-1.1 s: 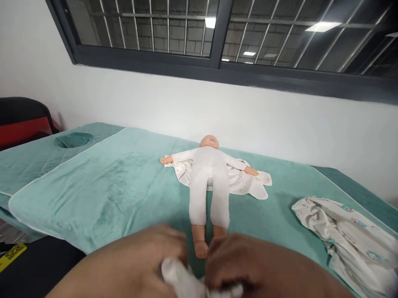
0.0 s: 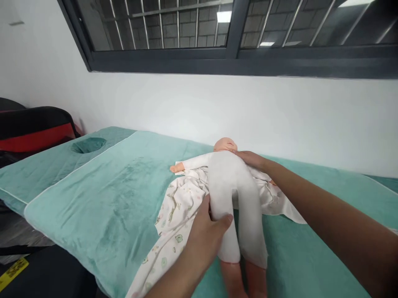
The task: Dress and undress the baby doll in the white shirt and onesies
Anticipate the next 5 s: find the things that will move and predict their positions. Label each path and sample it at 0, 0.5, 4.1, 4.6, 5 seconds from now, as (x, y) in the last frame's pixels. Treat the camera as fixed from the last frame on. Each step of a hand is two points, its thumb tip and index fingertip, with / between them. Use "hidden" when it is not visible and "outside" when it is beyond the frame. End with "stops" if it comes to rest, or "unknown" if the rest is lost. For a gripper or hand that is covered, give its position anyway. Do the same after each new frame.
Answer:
baby doll: (231, 178) (161, 152) (158, 161) stops
white pants with teal print: hidden hidden (246, 197) (250, 200) (315, 233)
left hand: (230, 213)/(223, 193) (151, 166)/(153, 161) (258, 212)/(279, 234) (323, 223)/(306, 217) unknown

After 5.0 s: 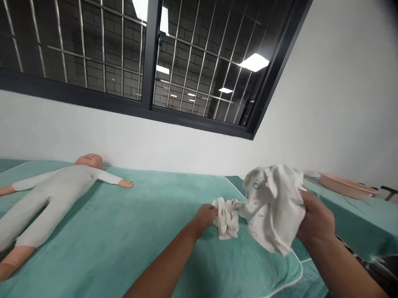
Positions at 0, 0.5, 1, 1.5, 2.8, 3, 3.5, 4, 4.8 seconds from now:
white pants with teal print: (194, 215) (239, 225) stops
white shirt with teal print: (164, 231) (124, 238) (129, 230) (154, 256) (156, 231) (161, 245) (152, 231) (151, 215) (152, 211)

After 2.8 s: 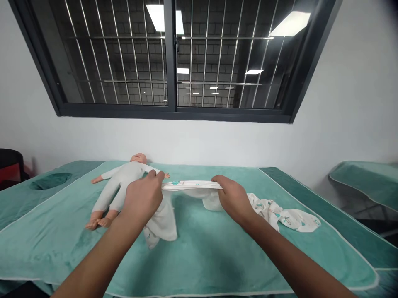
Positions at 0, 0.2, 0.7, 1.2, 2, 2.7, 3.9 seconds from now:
white shirt with teal print: (190, 192) (194, 202) (188, 207) (186, 197) (186, 195) (187, 192) (179, 188)
left hand: (152, 188)/(161, 183) (149, 186)/(159, 178) (163, 184)/(164, 182) (179, 190)/(182, 189) (177, 184)/(178, 182) (162, 217)/(170, 213) (142, 185)/(144, 181)
right hand: (224, 189)/(212, 186) (230, 185)/(222, 183) (215, 184)/(209, 180) (191, 191)/(189, 187) (196, 184)/(197, 180) (213, 217)/(209, 216) (171, 187)/(171, 184)

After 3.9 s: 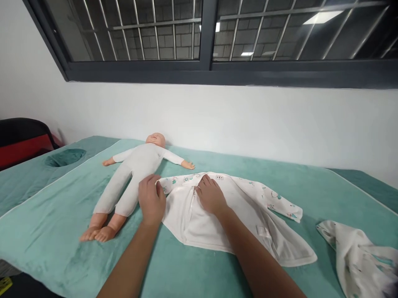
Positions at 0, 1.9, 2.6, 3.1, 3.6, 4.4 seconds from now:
left hand: (159, 184)/(161, 177) (176, 190)/(174, 180) stops

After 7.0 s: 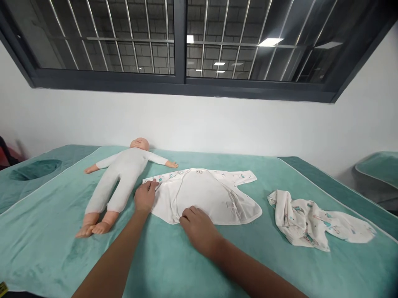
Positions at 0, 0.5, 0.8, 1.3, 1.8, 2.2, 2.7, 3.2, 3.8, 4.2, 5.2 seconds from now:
right hand: (186, 224)/(183, 227) (198, 189)/(200, 179) (206, 185)/(209, 177) (187, 187)/(192, 176) (172, 234)/(168, 212) (201, 186)/(204, 177) (211, 190)/(216, 181) (194, 181)/(200, 172) (179, 189)/(182, 177) (169, 207)/(172, 195) (211, 204)/(219, 192)

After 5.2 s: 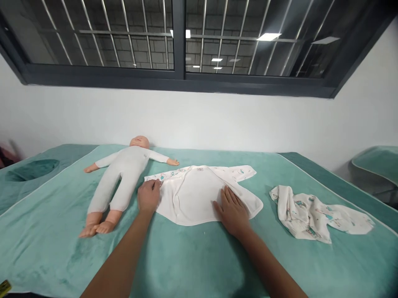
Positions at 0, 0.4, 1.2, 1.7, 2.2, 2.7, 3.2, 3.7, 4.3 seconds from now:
baby doll: (126, 167) (126, 167) (129, 164) (172, 164) (213, 186) (215, 185) (210, 180) (212, 180) (216, 182)
white shirt with teal print: (201, 195) (211, 195) (211, 195) (211, 195) (211, 195) (211, 195) (188, 226) (189, 217) (189, 218)
left hand: (156, 180)/(160, 183) (159, 177)/(152, 168) (115, 158)/(126, 165) (160, 156)/(169, 159) (206, 181)/(208, 183) (195, 187)/(197, 190) (189, 180)/(192, 183) (171, 174)/(172, 173) (169, 171)/(171, 170)
right hand: (212, 200)/(221, 188) (189, 188)/(193, 177) (132, 143)/(140, 146) (166, 135)/(169, 140) (210, 156)/(211, 150) (177, 177)/(181, 176) (178, 170)/(181, 170) (182, 169)/(187, 171) (186, 169)/(192, 171)

